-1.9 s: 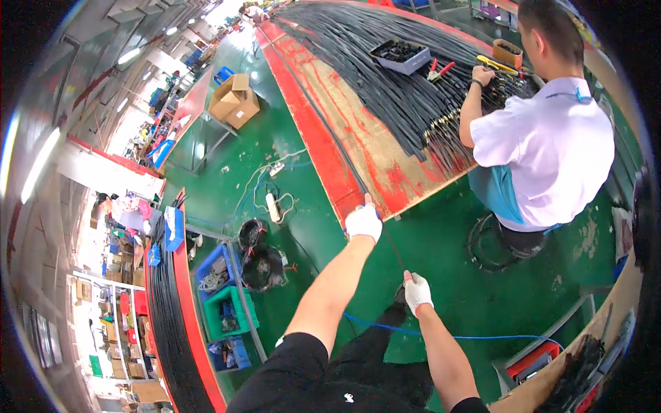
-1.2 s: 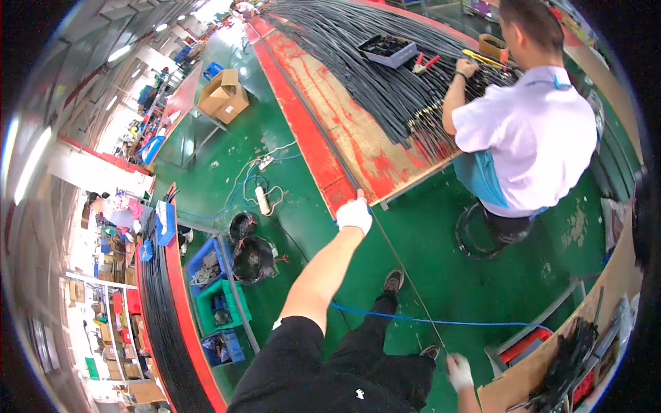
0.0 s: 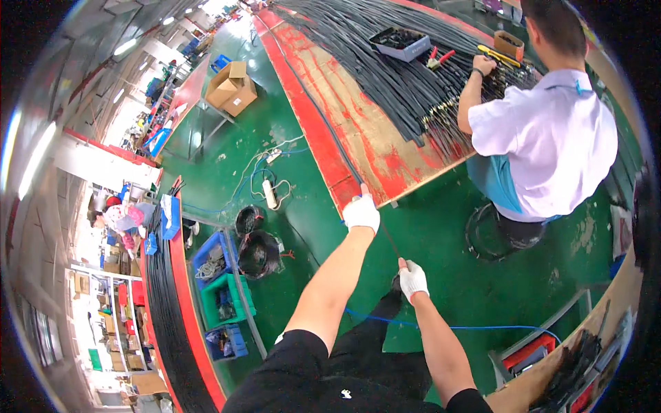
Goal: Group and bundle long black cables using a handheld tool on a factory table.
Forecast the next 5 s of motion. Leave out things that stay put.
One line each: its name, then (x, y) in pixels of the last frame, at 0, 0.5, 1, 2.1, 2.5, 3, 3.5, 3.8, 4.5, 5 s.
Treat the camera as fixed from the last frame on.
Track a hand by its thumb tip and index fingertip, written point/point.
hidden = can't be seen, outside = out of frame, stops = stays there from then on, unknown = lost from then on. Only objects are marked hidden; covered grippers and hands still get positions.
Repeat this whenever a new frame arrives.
long black cable sleeve: (313, 103) (329, 113) (318, 114) (331, 127) (348, 153) (347, 151) (342, 139) (340, 142) (354, 162) (353, 163)
thin control cable with metal end: (390, 239) (411, 301) (389, 234) (390, 238) (404, 273) (398, 273) (401, 269) (394, 250) (398, 281) (391, 257)
blue air gun with hose: (343, 223) (342, 226) (340, 225) (375, 220) (384, 239) (375, 243) (374, 231) (370, 224) (383, 250) (380, 254)
left hand: (368, 203)/(361, 184) (367, 208)/(363, 192) (366, 208)/(360, 187) (373, 227)/(364, 198) (384, 243)/(374, 217) (375, 249)/(367, 222) (374, 240)/(367, 209) (367, 227)/(358, 202) (381, 257)/(375, 228) (381, 262)/(371, 231)
right hand: (402, 259)/(401, 271) (444, 393)/(442, 398) (402, 254)/(403, 266) (404, 257)/(405, 265) (422, 308)/(418, 315) (420, 314)/(421, 316) (423, 307)/(419, 315) (409, 269)/(411, 274) (413, 307)/(412, 313) (398, 270)/(392, 276)

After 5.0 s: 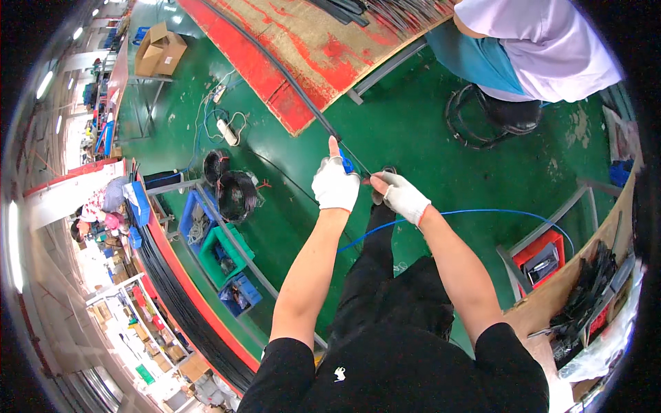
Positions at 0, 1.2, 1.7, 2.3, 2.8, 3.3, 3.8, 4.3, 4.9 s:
long black cable sleeve: (281, 69) (286, 70) (282, 67) (280, 60) (277, 56) (278, 58) (274, 61) (272, 59) (279, 54)
blue air gun with hose: (346, 163) (352, 156) (348, 153) (341, 143) (341, 136) (334, 137) stops
left hand: (349, 173)/(327, 139) (351, 166)/(322, 134) (346, 161)/(327, 127) (341, 152)/(327, 122) (335, 139)/(324, 112) (333, 143)/(319, 114) (331, 142)/(313, 115) (330, 143)/(313, 117) (330, 139)/(317, 113)
right hand: (372, 179)/(367, 186) (373, 175)/(372, 189) (373, 175)/(373, 189) (375, 179)/(375, 189) (371, 178)/(370, 189) (372, 179)/(372, 188) (371, 180)/(371, 191) (370, 190)/(375, 185) (387, 192)/(387, 195)

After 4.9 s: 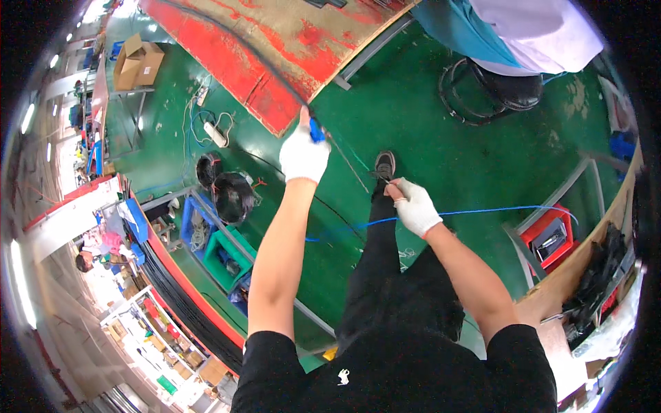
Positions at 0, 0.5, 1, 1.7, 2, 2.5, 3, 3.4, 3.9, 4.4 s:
long black cable sleeve: (249, 50) (245, 54) (247, 58) (258, 52) stops
thin control cable with metal end: (349, 165) (325, 145) (325, 139) (344, 127) stops
blue air gun with hose: (316, 131) (309, 144) (311, 148) (314, 125) (314, 121) (304, 117) stops
thin green string: (357, 158) hidden hidden hidden (332, 111) (332, 111) (326, 110) (330, 93) (326, 109) (323, 106)
left hand: (317, 134)/(300, 107) (315, 151)/(295, 117) (321, 152)/(298, 122) (317, 128)/(310, 94) (314, 131)/(311, 96) (306, 129)/(310, 97) stops
right hand: (386, 186)/(386, 189) (335, 146)/(343, 150) (332, 143)/(334, 147) (348, 132)/(350, 142) (350, 136)/(354, 148) (344, 121)/(349, 138) (328, 108)/(336, 119) (342, 90)/(347, 84) (328, 106)/(330, 109) (332, 108)/(333, 101)

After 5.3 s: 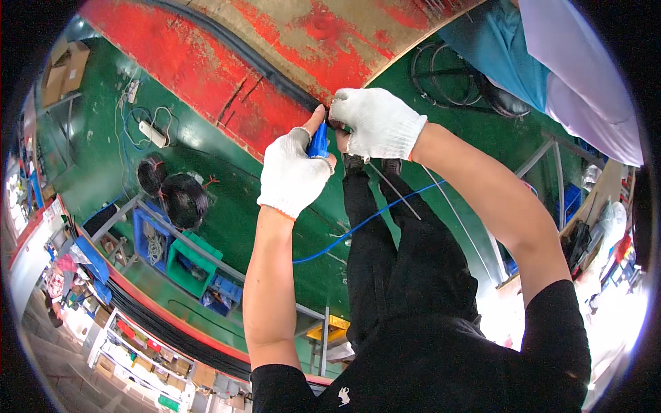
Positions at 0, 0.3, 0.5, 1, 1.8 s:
long black cable sleeve: (244, 50) (253, 56) (255, 55) (256, 59) (246, 50)
thin control cable with metal end: (372, 165) (368, 158) (370, 154) (363, 155) (383, 178)
thin green string: (333, 125) (390, 180) (442, 211) hidden hidden
left hand: (326, 159)/(318, 113) (329, 157)/(321, 113) (327, 157)/(323, 113) (319, 158)/(315, 111) (341, 142)/(314, 109)
right hand: (344, 134)/(345, 123) (388, 187)/(388, 178) (439, 221)/(436, 210) (461, 168)/(470, 160) (341, 127)/(349, 119)

